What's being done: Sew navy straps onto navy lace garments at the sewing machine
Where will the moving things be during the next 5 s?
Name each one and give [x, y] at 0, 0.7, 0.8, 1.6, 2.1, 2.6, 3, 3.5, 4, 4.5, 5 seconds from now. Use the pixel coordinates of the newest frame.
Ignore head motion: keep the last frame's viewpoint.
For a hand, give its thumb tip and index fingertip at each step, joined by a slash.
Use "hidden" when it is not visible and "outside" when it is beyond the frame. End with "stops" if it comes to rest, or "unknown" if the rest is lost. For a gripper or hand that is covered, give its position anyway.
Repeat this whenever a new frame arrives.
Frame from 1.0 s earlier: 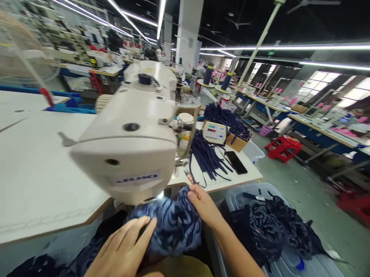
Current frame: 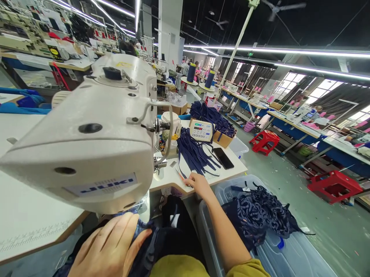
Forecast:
navy lace garment: [142, 242] [132, 243] [132, 243] [135, 241] [133, 233] [138, 242] [139, 240] [143, 244] [140, 245] [142, 240] [143, 240]
navy strap: [180, 169] [156, 193] [155, 193] [155, 193] [145, 207] hidden hidden hidden hidden hidden hidden
left hand: [139, 245]/[140, 223] [126, 249]/[137, 226] [125, 249]/[135, 226] [132, 246]/[145, 226] [136, 240]/[145, 222] [135, 230]/[142, 214] [139, 228]/[144, 211] [140, 232]/[140, 215] [139, 232]/[141, 215] [140, 230]/[144, 212] [141, 229]/[144, 211]
right hand: [184, 180]/[191, 184] [148, 206]/[151, 203] [149, 205]/[152, 203] [147, 208]/[148, 205] [148, 197]/[152, 199] [141, 191]/[133, 191] [141, 190]/[134, 191] [141, 194]/[135, 195] stops

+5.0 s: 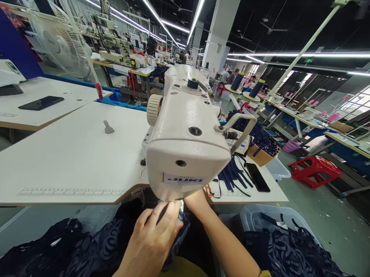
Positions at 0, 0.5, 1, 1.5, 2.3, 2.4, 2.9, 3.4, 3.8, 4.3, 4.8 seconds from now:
navy lace garment: [179, 231] [180, 230] [179, 232] [177, 253] [182, 229] [182, 229] [183, 229] [185, 222] [192, 222] [173, 223] [165, 221]
left hand: [178, 220]/[183, 205] [176, 220]/[179, 206] [177, 224]/[183, 206] [172, 246]/[169, 260] [172, 221]/[180, 207] [173, 222]/[180, 206] [172, 222]/[181, 206] [172, 224]/[178, 206] [184, 231]/[182, 207] [159, 243]/[162, 231] [133, 233]/[149, 208]
right hand: [178, 185]/[174, 184] [186, 204]/[185, 210] [184, 216]/[182, 222] [180, 221]/[176, 223] [187, 192]/[185, 193] [187, 192]/[185, 194] [186, 192]/[184, 192] [201, 204]/[202, 206] [210, 208]/[214, 212] [204, 212]/[204, 205] [177, 214]/[181, 209]

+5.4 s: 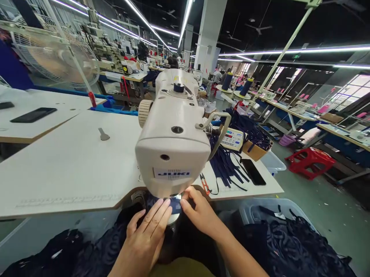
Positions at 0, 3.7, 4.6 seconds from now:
navy lace garment: [169, 209] [203, 229] [169, 250]
navy strap: hidden [117, 256] [169, 220]
left hand: [164, 227]/[175, 211] outside [168, 227]/[167, 229]
right hand: [183, 203]/[178, 194] [259, 186]/[260, 186] [177, 226]/[173, 221]

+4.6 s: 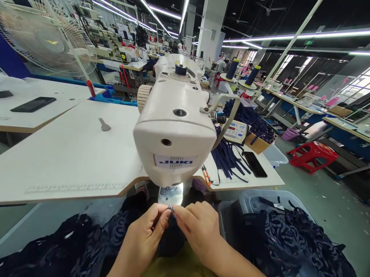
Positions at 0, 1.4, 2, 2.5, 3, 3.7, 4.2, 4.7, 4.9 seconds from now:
navy lace garment: [171, 235] [179, 230] [180, 229] [176, 227] [174, 230] [169, 223] [173, 229] [166, 219] [163, 218]
navy strap: [171, 208] hidden hidden [183, 210] [176, 217] [195, 211] [194, 211] [202, 213] [204, 215]
left hand: [170, 214]/[169, 216] [171, 227]/[173, 213] [173, 229]/[175, 219] [171, 221]/[172, 210] [177, 224]/[178, 224] [177, 229]/[181, 224] [180, 230]/[179, 228] [177, 232]/[180, 226] [177, 234]/[181, 220]
right hand: [179, 213]/[175, 209] [181, 214]/[175, 211] [185, 218]/[178, 206] [184, 213]/[183, 220] [182, 222]/[174, 223] [183, 220]/[179, 220] [181, 219]/[178, 219] [182, 226]/[180, 227] [186, 225]/[181, 229]

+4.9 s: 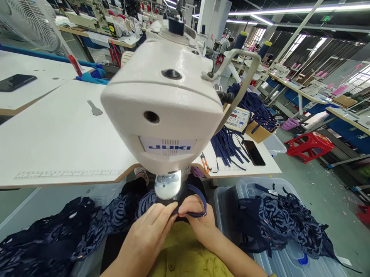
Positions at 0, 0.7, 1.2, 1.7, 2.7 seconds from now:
navy lace garment: [159, 205] [167, 206] [160, 185] stops
navy strap: [202, 202] [188, 182] [179, 174] [174, 177] [175, 178]
left hand: [174, 220]/[177, 206] [169, 199]/[170, 190] [168, 208]/[175, 193] [172, 196]/[175, 182] [172, 193]/[174, 178]
right hand: [183, 211]/[178, 215] [176, 189]/[171, 188] [174, 180]/[178, 172] [178, 165]/[174, 165] [176, 163]/[170, 163]

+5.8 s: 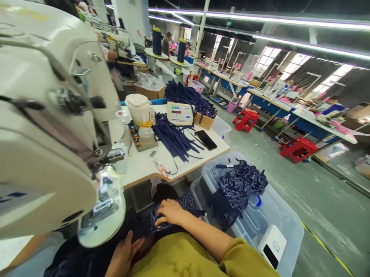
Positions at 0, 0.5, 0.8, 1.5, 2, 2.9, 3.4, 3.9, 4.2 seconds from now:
navy lace garment: [159, 219] [161, 217] [162, 226] [107, 270] [114, 227] [109, 229] [111, 227] [110, 228] [113, 227]
right hand: [156, 220]/[158, 211] [160, 218]/[163, 214] [159, 226]/[163, 223] [116, 268]/[112, 253] [123, 216]/[128, 216] [116, 204]/[106, 211] [117, 204]/[107, 211] [114, 205]/[103, 206] [124, 204]/[125, 197]

